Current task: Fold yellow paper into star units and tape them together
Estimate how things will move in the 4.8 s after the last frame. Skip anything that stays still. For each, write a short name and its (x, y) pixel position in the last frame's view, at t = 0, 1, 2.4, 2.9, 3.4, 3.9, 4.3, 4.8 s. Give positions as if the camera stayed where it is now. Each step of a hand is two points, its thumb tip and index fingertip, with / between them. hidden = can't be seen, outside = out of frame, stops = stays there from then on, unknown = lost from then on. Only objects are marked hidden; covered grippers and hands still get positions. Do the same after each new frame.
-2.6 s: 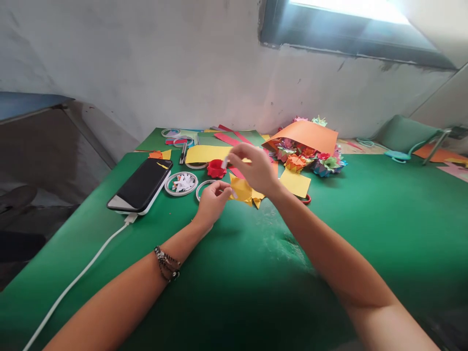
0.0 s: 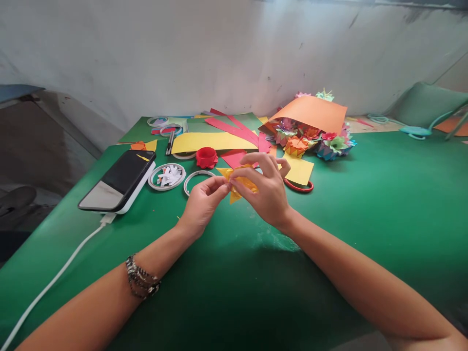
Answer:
yellow folded paper star unit: (238, 184) (236, 182) (221, 190) (214, 190) (232, 191) (243, 186) (242, 189) (241, 190)
small white piece of double-sided tape: hidden (230, 173) (162, 159) hidden hidden hidden hidden hidden
left hand: (236, 184)/(233, 186) (230, 181)/(230, 183) (216, 181)/(217, 182) (213, 181)/(213, 181) (226, 182)/(222, 186) (228, 178)/(234, 181) (236, 187)/(237, 188) (237, 187)/(235, 187)
right hand: (233, 175)/(231, 179) (231, 179)/(230, 182) (167, 155)/(169, 161) (158, 146)/(161, 155) (237, 183)/(229, 173) (251, 178)/(244, 167) (248, 178)/(241, 172) (245, 179)/(241, 169)

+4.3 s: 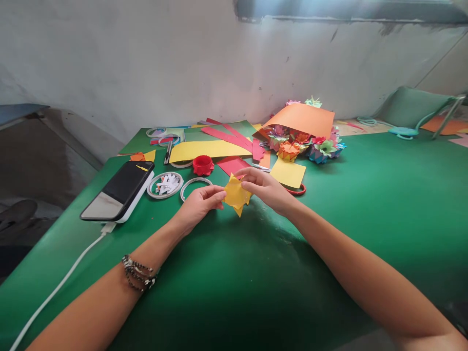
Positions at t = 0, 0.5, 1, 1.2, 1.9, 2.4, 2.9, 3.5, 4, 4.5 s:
yellow folded paper star unit: (235, 194) (235, 195) (237, 215) (236, 216) (233, 221) (232, 227) (234, 227) (240, 233) stops
left hand: (229, 192)/(231, 194) (230, 193)/(229, 193) (222, 189)/(223, 194) (229, 204)/(229, 205) (226, 211)/(224, 214) (227, 214)/(229, 217) (224, 215)/(231, 219) (222, 229)/(236, 226) (218, 225)/(235, 225) (226, 235)/(239, 228)
right hand: (241, 184)/(234, 179) (238, 184)/(234, 176) (237, 205)/(231, 200) (236, 206)/(231, 202) (236, 210)/(232, 210) (237, 212)/(234, 215) (236, 213)/(234, 216) (245, 221)/(242, 225) (245, 218)/(241, 223) (257, 231)/(256, 225)

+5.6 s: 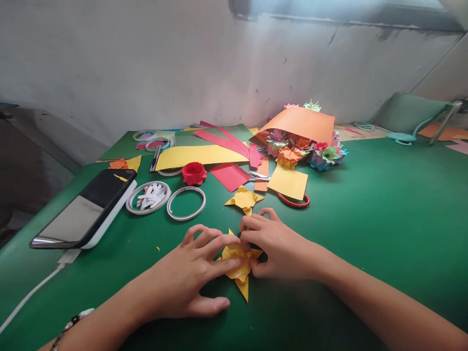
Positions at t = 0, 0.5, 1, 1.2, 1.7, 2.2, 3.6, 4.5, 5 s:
yellow folded paper star unit: (238, 261) (237, 263) (234, 262) (234, 261) (236, 265) (235, 257) (218, 225) (222, 235) (218, 230)
yellow folded paper star unit: (244, 200) (244, 200) (244, 200) (244, 200) (244, 200) (244, 200) (246, 202) (223, 227) (219, 226)
left hand: (229, 297)/(245, 268) (231, 271)/(237, 269) (226, 272)/(235, 265) (225, 272)/(231, 254) (218, 280)/(235, 243) (219, 269)/(235, 237) (214, 237)/(214, 206) (222, 232)/(213, 201) (217, 229)/(212, 202)
right hand: (252, 259)/(249, 255) (246, 280)/(246, 254) (243, 274)/(243, 252) (243, 273)/(242, 250) (250, 275)/(231, 239) (258, 193)/(252, 188) (250, 196)/(246, 185) (233, 216)/(231, 212) (231, 219)/(227, 196)

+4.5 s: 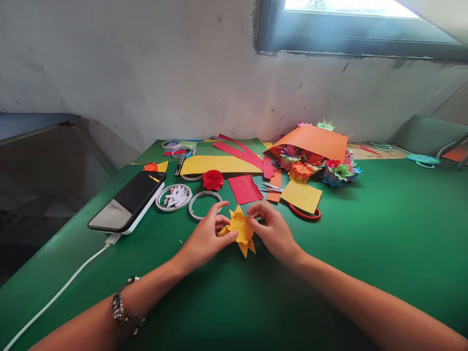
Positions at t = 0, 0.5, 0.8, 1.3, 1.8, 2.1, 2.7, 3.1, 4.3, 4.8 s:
yellow folded paper star unit: (238, 235) (236, 230) (239, 232) (237, 231) (236, 231) (236, 228) (237, 227) (236, 229) (238, 231) (243, 225)
left hand: (239, 231)/(231, 205) (236, 228)/(230, 205) (237, 230)/(234, 208) (235, 225)/(231, 205) (235, 225)/(231, 205) (234, 225)/(230, 204) (237, 223)/(236, 224) (239, 225)/(236, 225) (242, 224)/(236, 228) (242, 223)/(234, 220)
right hand: (250, 219)/(248, 216) (248, 221)/(245, 200) (246, 217)/(242, 215) (249, 217)/(250, 220) (248, 219)/(251, 222) (245, 221)/(242, 220) (243, 224)/(243, 227) (242, 226)/(246, 234) (244, 222)/(247, 226) (249, 219)/(249, 222)

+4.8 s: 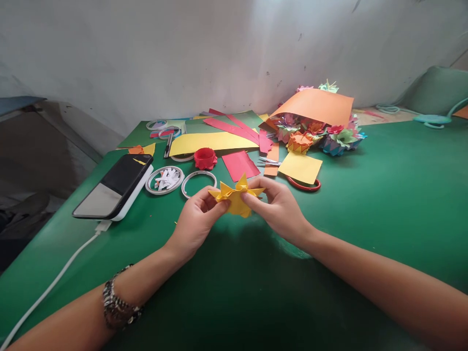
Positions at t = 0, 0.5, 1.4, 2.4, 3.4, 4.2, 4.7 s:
left hand: (235, 198)/(228, 197) (233, 206)/(230, 205) (235, 200)/(230, 203) (234, 199)/(221, 183) (239, 201)/(236, 196) (228, 213)/(230, 210) (217, 215)/(214, 158)
right hand: (242, 193)/(244, 196) (239, 206)/(240, 202) (237, 204)/(238, 195) (242, 198)/(240, 179) (242, 196)/(242, 201) (248, 198)/(246, 208) (250, 211)/(253, 225)

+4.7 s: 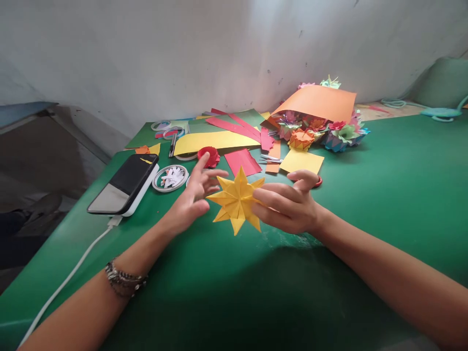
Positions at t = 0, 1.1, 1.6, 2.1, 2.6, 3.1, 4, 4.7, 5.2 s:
yellow folded paper star unit: (238, 201) (233, 195) (231, 197) (236, 204) (237, 210) (239, 215) (240, 211) (244, 206) (241, 203)
yellow folded paper star unit: (238, 201) (233, 195) (232, 197) (237, 204) (238, 210) (240, 215) (241, 211) (245, 206) (242, 203)
left hand: (219, 207)/(216, 155) (238, 193)/(235, 180) (242, 192)/(238, 192) (245, 196)/(239, 208) (248, 203)/(244, 213) (245, 207)/(245, 207) (232, 198)/(237, 196) (233, 199)/(229, 199) (241, 208)/(242, 180)
right hand: (250, 205)/(254, 218) (243, 189)/(243, 185) (243, 186)/(244, 192) (241, 189)/(243, 193) (237, 200)/(233, 191) (244, 197)/(244, 206) (250, 194)/(253, 196) (248, 191)/(256, 193) (245, 191)/(252, 192)

